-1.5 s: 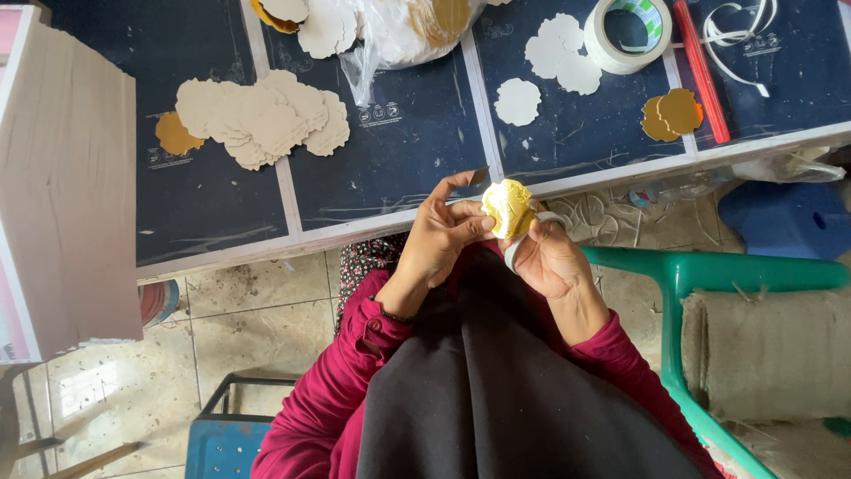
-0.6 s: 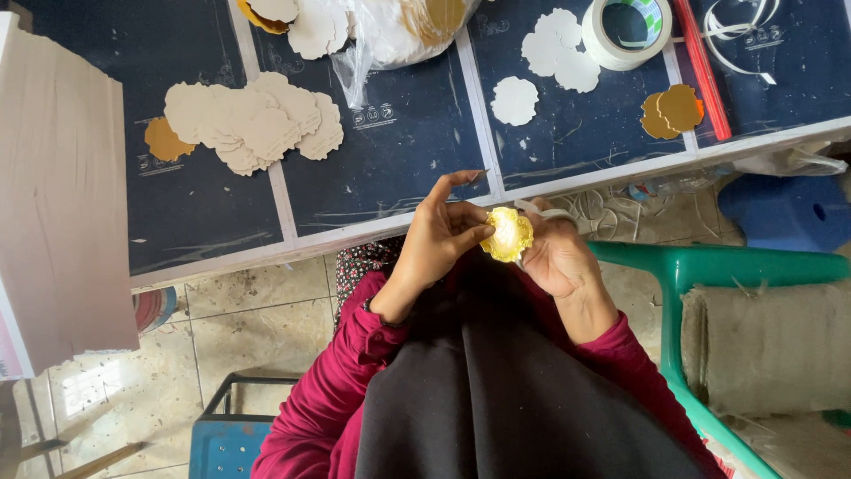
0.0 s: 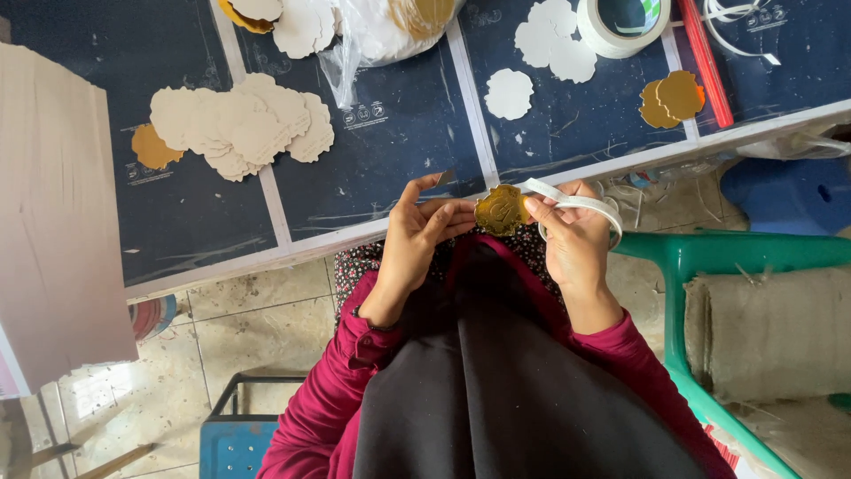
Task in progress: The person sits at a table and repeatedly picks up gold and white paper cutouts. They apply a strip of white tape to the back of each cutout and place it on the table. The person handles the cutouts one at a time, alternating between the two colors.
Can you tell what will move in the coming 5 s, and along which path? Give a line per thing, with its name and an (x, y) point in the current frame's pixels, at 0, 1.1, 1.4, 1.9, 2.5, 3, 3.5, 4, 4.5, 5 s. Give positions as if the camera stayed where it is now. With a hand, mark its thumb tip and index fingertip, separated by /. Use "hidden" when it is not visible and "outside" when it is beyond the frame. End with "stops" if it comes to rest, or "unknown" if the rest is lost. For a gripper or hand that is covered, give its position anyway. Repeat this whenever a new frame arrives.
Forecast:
thin white tape roll: (593, 206) (593, 197) (599, 217) (528, 207) (530, 198) (517, 202) (539, 181) (536, 202) (535, 239) (559, 140)
gold and white paper cutout: (503, 210) (482, 201) (441, 187) (444, 189) (447, 187) (448, 189) (454, 188) (448, 184) stops
left hand: (451, 205)/(444, 176) (459, 212)/(433, 173) (432, 191)/(417, 157) (410, 202)/(418, 161) (432, 204)/(426, 151) (439, 209)/(425, 151) (440, 211)/(429, 149) (450, 217)/(457, 194) (454, 216)/(466, 191) (451, 204)/(465, 185)
right hand: (528, 199)/(553, 204) (546, 177)/(546, 183) (556, 176)/(554, 182) (468, 193)/(473, 211) (465, 186)/(469, 209) (456, 188)/(467, 205) (474, 186)/(497, 190) (473, 186)/(490, 193) (478, 188)/(497, 204) (502, 117)/(511, 100)

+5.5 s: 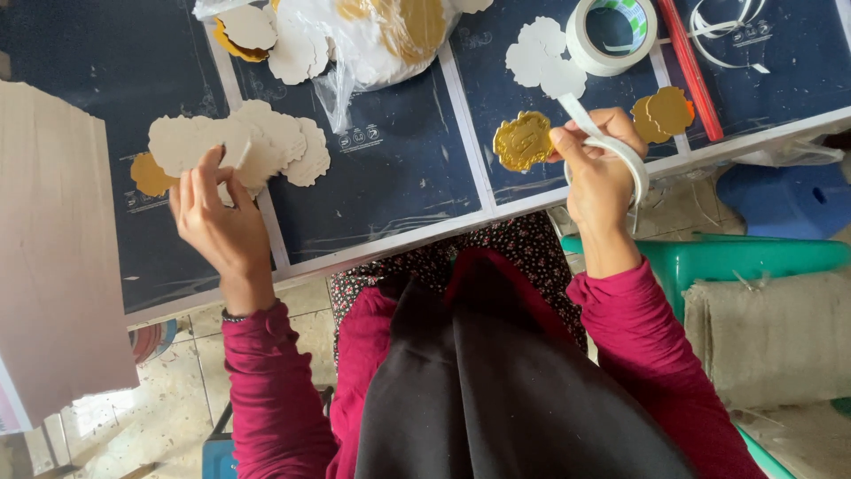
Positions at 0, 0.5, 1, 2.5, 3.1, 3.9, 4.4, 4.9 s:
thin white tape roll: (625, 154) (575, 197) (549, 195) (591, 182) (640, 201) (511, 221) (502, 234) (524, 202)
gold and white paper cutout: (523, 141) (474, 197) (477, 208) (506, 166) (524, 152) stops
left hand: (231, 170)/(223, 152) (480, 236)/(445, 159) (495, 240)/(447, 165) (443, 228)/(414, 158) (424, 207)/(399, 159) (417, 224)/(415, 177) (428, 228)/(407, 173) (426, 229)/(411, 172)
right hand: (553, 129)/(572, 128) (500, 180)/(515, 174) (499, 189)/(507, 188) (518, 164)/(535, 160) (581, 152)/(575, 172) (448, 216)/(461, 232) (444, 214)/(455, 221) (459, 210)/(480, 213)

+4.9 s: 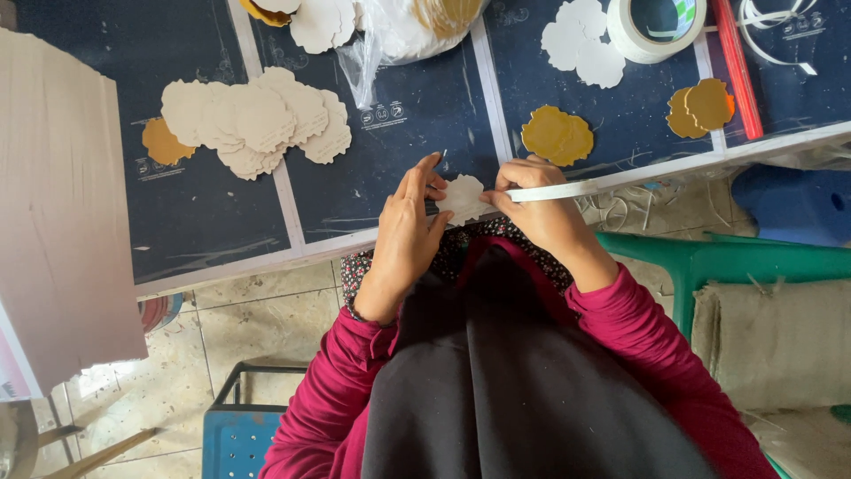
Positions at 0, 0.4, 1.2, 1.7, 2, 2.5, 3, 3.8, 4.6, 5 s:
thin white tape roll: (551, 192) (552, 219) (614, 178) (616, 132) (646, 137) (602, 201) (542, 217) (571, 206) (569, 240) (631, 183)
gold and white paper cutout: (464, 200) (460, 195) (460, 194) (257, 108) hidden hidden hidden hidden hidden hidden
gold and white paper cutout: hidden hidden hidden hidden (537, 148) (474, 205) (468, 208) (473, 206) stops
left hand: (447, 214)/(436, 154) (466, 235)/(471, 199) (464, 220)/(478, 202) (248, 132)/(234, 91) (354, 151)/(323, 112) (458, 209)/(472, 183) (445, 212)/(446, 161) (455, 223)/(442, 156) (477, 231)/(494, 207) (477, 225)/(489, 206)
right hand: (481, 196)/(503, 201) (492, 191)/(500, 200) (559, 145)/(584, 132) (558, 117)/(574, 114) (561, 129)/(584, 127) (536, 174)/(539, 196) (474, 204)/(486, 222) (493, 202)/(518, 210) (506, 196)/(530, 214) (576, 150)/(606, 147)

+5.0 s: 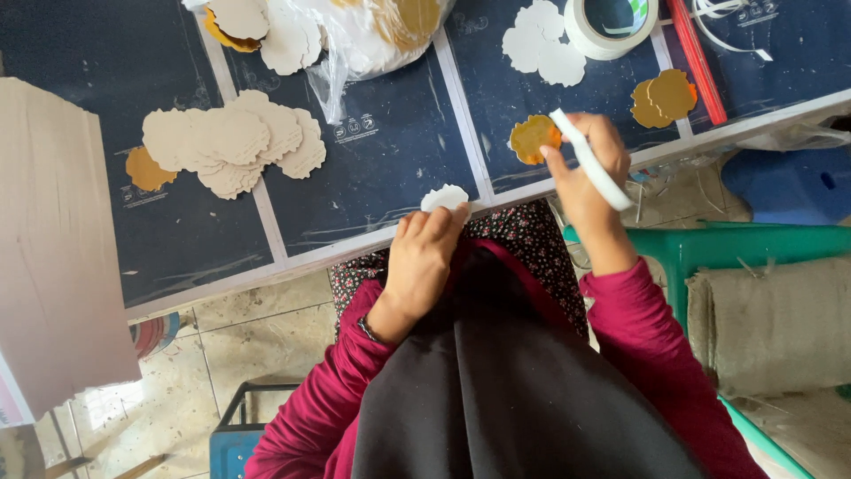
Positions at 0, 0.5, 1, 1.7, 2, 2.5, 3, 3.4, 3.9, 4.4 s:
thin white tape roll: (598, 174) (615, 148) (581, 181) (574, 194) (595, 185) (613, 184) (619, 192) (515, 215) (496, 211) (490, 223)
gold and white paper cutout: (445, 204) (246, 130) hidden hidden hidden hidden hidden hidden hidden hidden
gold and white paper cutout: hidden hidden hidden (475, 201) (434, 191) (431, 191) (436, 201) (429, 208) stops
gold and white paper cutout: (535, 138) (534, 148) (488, 194) (489, 197) (501, 176) (505, 164) stops
left hand: (452, 226)/(463, 207) (249, 152)/(237, 125) (496, 218)/(486, 155) (497, 231)/(452, 161) (453, 217)/(414, 149) (442, 205)/(412, 151) (426, 213)/(437, 184) (412, 230)/(419, 182) (395, 217)/(397, 167) (411, 220)/(388, 159)
right hand: (544, 147)/(570, 142) (548, 140)/(568, 137) (502, 180)/(519, 171) (506, 201)/(527, 194) (525, 177)/(543, 175) (560, 162)/(571, 161) (564, 160)/(553, 171) (452, 211)/(455, 229) (434, 209)/(441, 226) (430, 211)/(448, 213)

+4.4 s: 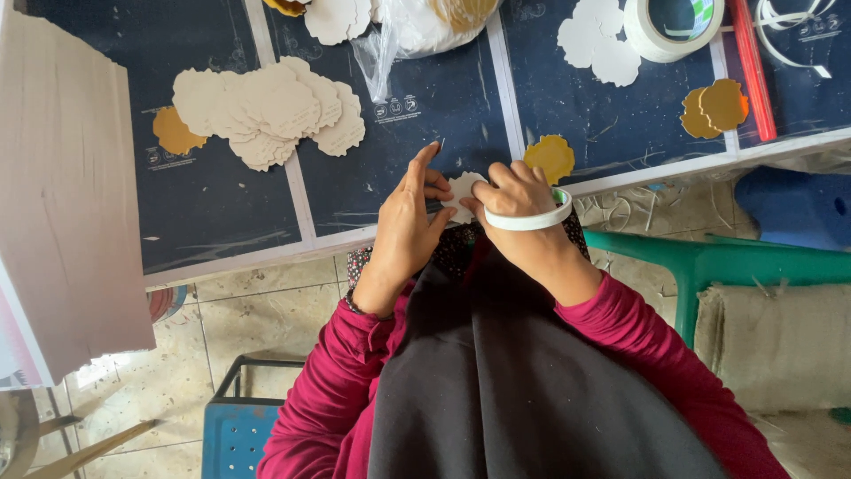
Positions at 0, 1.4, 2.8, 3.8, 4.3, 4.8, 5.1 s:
thin white tape roll: (528, 220) (563, 273) (638, 190) (636, 187) (635, 190) (662, 197) (683, 219)
gold and white paper cutout: (464, 197) (467, 194) (260, 110) stops
gold and white paper cutout: (549, 158) (549, 158) (528, 193) (533, 196) stops
left hand: (450, 210)/(435, 145) (478, 222)/(489, 198) (514, 205)/(492, 162) (510, 209)/(487, 176) (516, 210)/(492, 182) stops
right hand: (467, 202)/(486, 206) (495, 233)/(513, 247) (568, 175)/(594, 174) (566, 181)/(592, 180) (571, 189)/(595, 186) (609, 180)/(622, 181) (643, 179)/(663, 172)

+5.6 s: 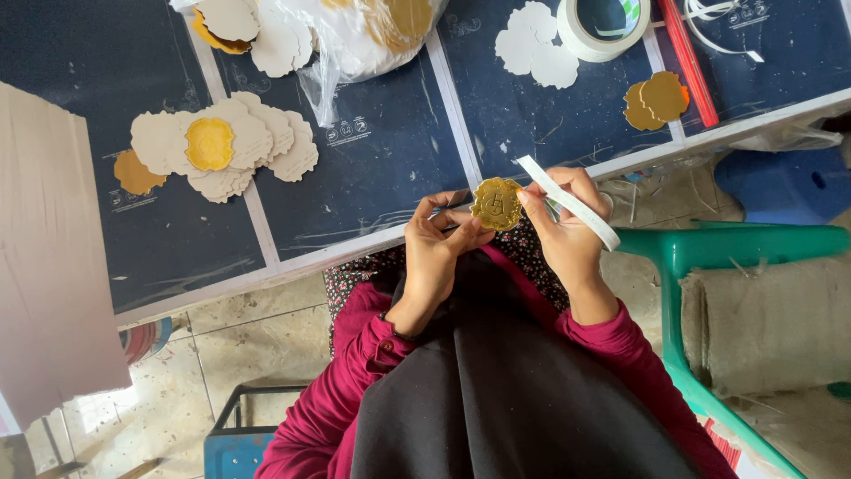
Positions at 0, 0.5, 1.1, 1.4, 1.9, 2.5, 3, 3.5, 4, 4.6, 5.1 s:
thin white tape roll: (582, 212) (597, 205) (664, 229) (730, 238) (731, 238) (716, 237) (698, 237) (709, 263) (668, 253) (562, 236) (543, 230)
gold and white paper cutout: (497, 204) (500, 204) (495, 93) outside outside outside outside outside hidden hidden hidden
small bunch of gold and white cutouts: (535, 44) (535, 44) (535, 44) (535, 44) (550, 60) (488, 99) (484, 105) (481, 107) (474, 106) stops
gold and white paper cutout: hidden hidden hidden hidden hidden hidden hidden (478, 123) (508, 198) (500, 232) (502, 232)
left hand: (478, 220)/(461, 197) (481, 219)/(464, 197) (471, 93)/(467, 49) outside (544, 90)/outside (427, 140)/(488, 94) (475, 148)/(473, 73) (474, 144)/(474, 77) (491, 208)/(462, 159) (483, 244)/(459, 197) (484, 244)/(466, 199)
right hand: (522, 189)/(539, 184) (534, 186)/(546, 182) (634, 184)/(644, 174) (710, 184)/(705, 189) (707, 184)/(706, 192) (689, 188)/(684, 195) (671, 186)/(665, 192) (682, 210)/(674, 219) (599, 219)/(613, 205) (531, 224)/(534, 213) (530, 230)/(512, 200)

